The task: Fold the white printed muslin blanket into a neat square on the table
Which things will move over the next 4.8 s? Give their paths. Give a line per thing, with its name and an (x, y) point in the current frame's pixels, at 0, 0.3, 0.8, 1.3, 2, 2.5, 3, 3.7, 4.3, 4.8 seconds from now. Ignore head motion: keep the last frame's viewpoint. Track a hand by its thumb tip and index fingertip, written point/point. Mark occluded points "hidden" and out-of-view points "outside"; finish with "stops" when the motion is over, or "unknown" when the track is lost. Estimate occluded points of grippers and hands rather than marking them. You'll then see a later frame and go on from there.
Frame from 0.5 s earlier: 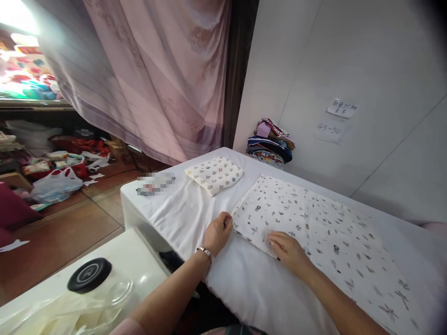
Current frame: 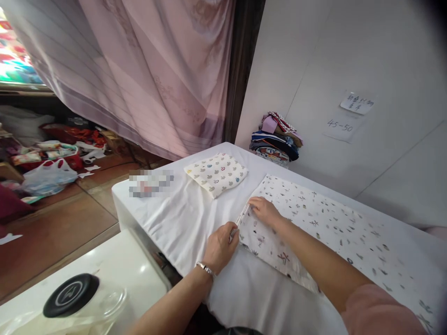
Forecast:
white printed muslin blanket: (314, 233) (308, 228) (302, 220) (302, 219) (302, 219) (302, 219) (304, 221) (306, 227) (307, 227) (297, 223)
left hand: (236, 232)/(237, 232) (236, 233)/(236, 234) (236, 234)/(237, 234) (235, 234)/(237, 235) (235, 235)/(236, 236) (235, 235)/(236, 235) (235, 234)/(236, 234) (230, 234)/(233, 229) (252, 205)/(248, 209) (251, 209)/(249, 212)
right hand: (256, 208)/(246, 205) (256, 207)/(251, 208) (253, 203)/(247, 206) (255, 203)/(252, 206) (251, 205)/(249, 208) (248, 207)/(247, 208) (250, 206)/(250, 207) (254, 205)/(252, 207) (254, 204)/(249, 204) (269, 189)/(263, 191)

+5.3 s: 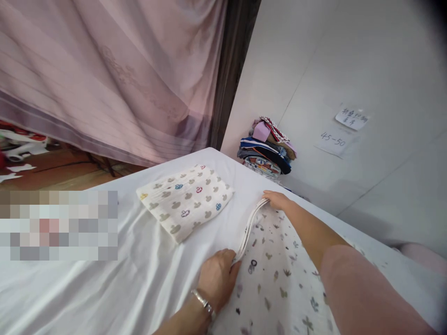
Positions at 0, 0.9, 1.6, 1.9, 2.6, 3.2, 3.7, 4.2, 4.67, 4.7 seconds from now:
right hand: (272, 203)/(262, 202) (269, 199)/(264, 199) (257, 188)/(258, 189) (257, 196)/(253, 193) (256, 209)/(250, 212) (257, 209)/(253, 212) (254, 209)/(248, 211) (258, 212)/(249, 212) (257, 214)/(253, 216) (257, 214)/(253, 216)

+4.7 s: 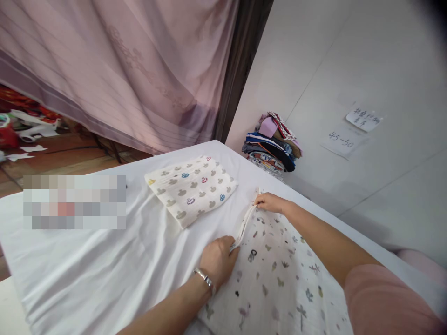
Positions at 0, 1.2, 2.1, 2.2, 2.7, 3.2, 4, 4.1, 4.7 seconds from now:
white printed muslin blanket: (300, 265) (302, 266) (302, 265) (303, 265) (302, 265) (303, 266) (296, 261) (295, 262) (290, 259)
left hand: (236, 248)/(232, 255) (237, 248)/(233, 254) (236, 248)/(233, 253) (236, 248)/(233, 254) (236, 246)/(231, 252) (236, 246)/(232, 253) (228, 241)/(224, 246) stops
right hand: (258, 207)/(254, 209) (259, 211)/(252, 207) (258, 208)/(255, 209) (259, 207)/(256, 208) (254, 206)/(248, 206) (256, 207)/(252, 206) (252, 201)/(247, 202) (253, 202)/(247, 202) (258, 194)/(252, 191)

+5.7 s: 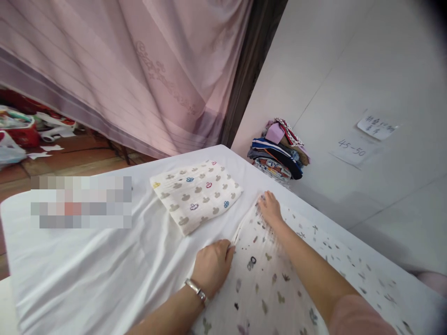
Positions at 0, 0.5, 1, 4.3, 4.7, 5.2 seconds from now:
white printed muslin blanket: (307, 270) (311, 272) (311, 289) (304, 290) (308, 303) (310, 289)
left hand: (231, 247)/(228, 255) (230, 248)/(228, 253) (231, 244)/(226, 250) (234, 240)/(226, 238) (234, 246)/(224, 245) outside/(310, 302)
right hand: (261, 200)/(264, 193) (255, 207)/(261, 200) (266, 232)/(272, 219) outside outside outside

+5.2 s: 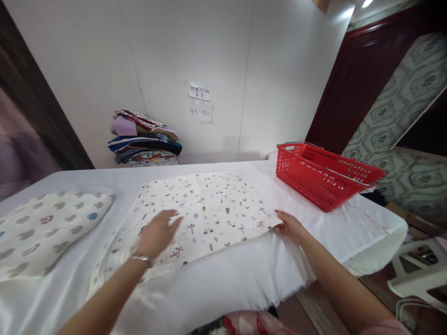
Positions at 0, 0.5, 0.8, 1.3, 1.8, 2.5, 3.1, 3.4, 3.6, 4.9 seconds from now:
left hand: (181, 220)/(176, 215) (274, 223)/(271, 219) (272, 217)/(271, 221) (275, 224)/(275, 223) (257, 233)/(260, 230) (174, 269)/(192, 250) (165, 246)/(163, 234) (151, 243)/(146, 234) (143, 241)/(133, 232) (106, 267)/(97, 282)
right hand: (276, 214)/(275, 211) (281, 209)/(273, 210) (278, 214)/(276, 209) (281, 215)/(277, 210) (280, 220)/(278, 213) (280, 225)/(278, 219) (237, 226)/(233, 214) (231, 228)/(229, 217) (225, 223)/(223, 212) unknown

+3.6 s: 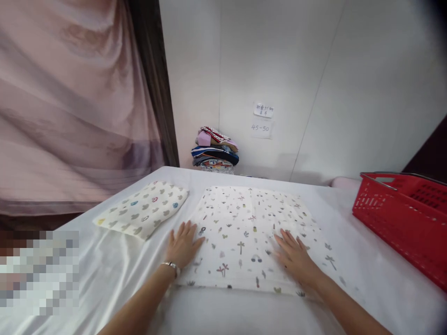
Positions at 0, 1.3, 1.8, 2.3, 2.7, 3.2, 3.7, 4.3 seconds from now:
white printed muslin blanket: (250, 227) (251, 224) (252, 225) (253, 227) (256, 209) (263, 191) (253, 230) (251, 227)
left hand: (203, 238)/(197, 226) (179, 250)/(172, 260) (180, 242)/(175, 233) (181, 229)/(181, 216) (192, 185)/(194, 180) (193, 143)/(199, 144) (169, 219)/(180, 218) (169, 257)/(168, 243)

